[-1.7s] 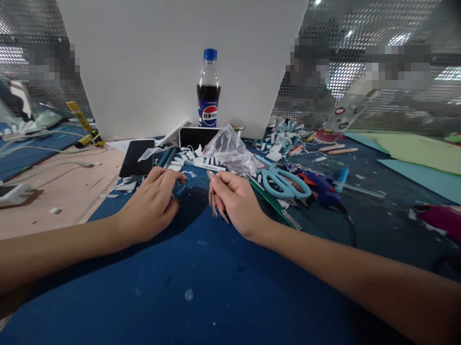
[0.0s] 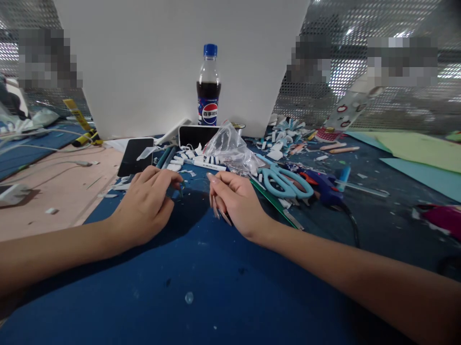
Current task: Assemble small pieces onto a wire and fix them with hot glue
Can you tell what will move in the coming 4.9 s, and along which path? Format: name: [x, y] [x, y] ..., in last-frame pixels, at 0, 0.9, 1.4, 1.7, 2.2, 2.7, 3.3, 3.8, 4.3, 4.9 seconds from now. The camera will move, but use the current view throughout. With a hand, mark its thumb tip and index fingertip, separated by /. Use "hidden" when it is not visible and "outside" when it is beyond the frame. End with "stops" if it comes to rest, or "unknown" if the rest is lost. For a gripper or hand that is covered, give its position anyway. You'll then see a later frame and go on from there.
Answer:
left hand: [165, 195]/[179, 186] [184, 203]/[182, 207] [179, 202]/[179, 210] [177, 203]/[179, 209] [182, 204]/[175, 215] [186, 205]/[177, 217] [190, 192]/[182, 207] [188, 185]/[180, 199] stops
right hand: [209, 174]/[215, 200] [209, 175]/[214, 201] [208, 175]/[213, 201] [209, 175]/[215, 201] [210, 174]/[215, 200] [208, 173]/[214, 199] [207, 177]/[215, 204] [205, 192]/[208, 213] [201, 194]/[207, 215] [200, 194]/[208, 216]

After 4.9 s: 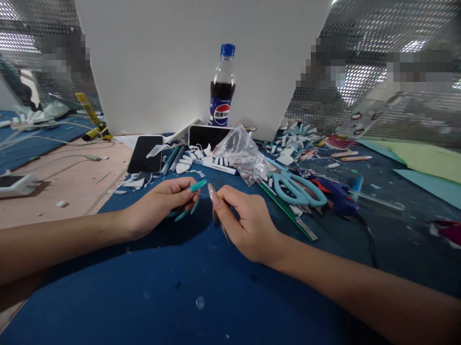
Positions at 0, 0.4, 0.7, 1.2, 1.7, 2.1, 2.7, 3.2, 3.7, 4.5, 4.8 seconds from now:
thin wire with small pieces: [205, 196] [205, 198] [204, 200] [208, 200] [213, 200] [221, 203] stops
left hand: [200, 188]/[192, 202] [202, 190]/[192, 204] [204, 195]/[190, 208] [183, 181]/[177, 200] [174, 177]/[171, 197] [178, 180]/[173, 199] [188, 197]/[182, 211] [180, 183]/[182, 189] [189, 200]/[192, 170] [198, 206]/[204, 180] [196, 213]/[209, 177]
right hand: [214, 198]/[221, 220] [212, 201]/[221, 221] [212, 203]/[221, 221] [208, 191]/[215, 214] [226, 172]/[216, 194] [243, 164]/[228, 183] [205, 211]/[203, 230] [218, 179]/[220, 206] [237, 167]/[233, 191] stops

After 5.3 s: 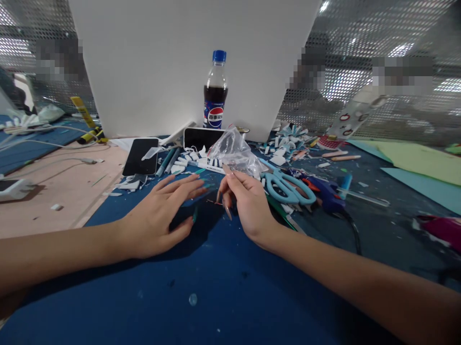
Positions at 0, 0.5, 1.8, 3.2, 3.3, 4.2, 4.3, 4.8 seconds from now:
left hand: [190, 215]/[205, 187] [186, 214]/[200, 193] [187, 204]/[178, 207] [174, 180]/[183, 172] [175, 181]/[186, 171] [186, 174]/[180, 169] [192, 176]/[185, 173] [194, 183]/[186, 189]

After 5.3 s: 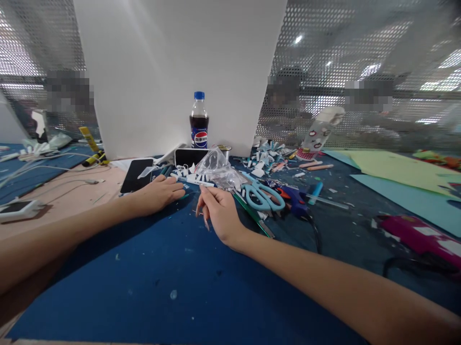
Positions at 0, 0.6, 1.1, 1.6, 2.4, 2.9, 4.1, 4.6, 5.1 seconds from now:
thin wire with small pieces: [198, 212] [198, 212] hidden hidden hidden [185, 206] stops
left hand: [178, 195]/[176, 199] [176, 198]/[173, 206] [181, 212]/[172, 226] [165, 185]/[164, 203] [176, 189]/[165, 208] [175, 189]/[168, 210] stops
right hand: [200, 185]/[201, 210] [201, 184]/[200, 207] [198, 188]/[197, 210] [193, 192]/[193, 215] [192, 193]/[193, 216] [188, 203]/[188, 221] [185, 203]/[189, 224] stops

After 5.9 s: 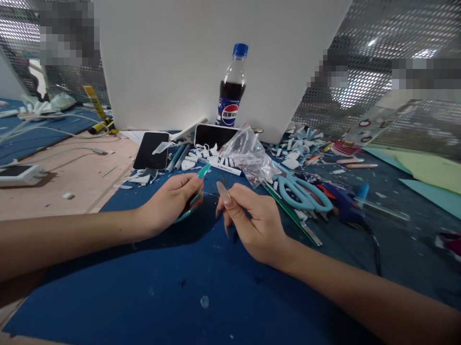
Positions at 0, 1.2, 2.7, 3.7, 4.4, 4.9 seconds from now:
right hand: [226, 196]/[225, 220] [218, 200]/[219, 222] [223, 197]/[223, 218] [217, 196]/[221, 216] [215, 192]/[222, 217] [216, 198]/[225, 217]

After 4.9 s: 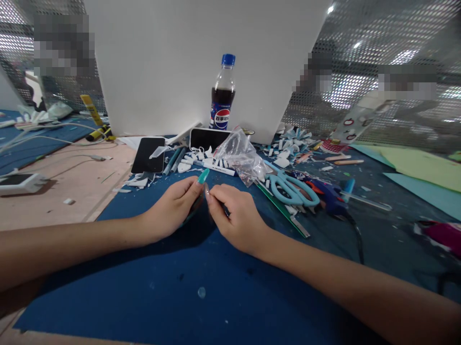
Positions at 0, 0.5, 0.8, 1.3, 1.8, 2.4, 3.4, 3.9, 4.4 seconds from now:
left hand: [204, 181]/[197, 199] [209, 185]/[200, 200] [207, 194]/[197, 204] [189, 167]/[187, 183] [193, 170]/[188, 183] [202, 180]/[192, 196] [196, 200]/[186, 206] [189, 184]/[180, 194] [177, 161]/[174, 171]
right hand: [209, 196]/[218, 214] [211, 193]/[217, 210] [211, 197]/[216, 212] [218, 186]/[223, 208] [235, 169]/[222, 184] [231, 185]/[205, 219] [225, 175]/[225, 196] [229, 173]/[228, 192] [234, 173]/[230, 193]

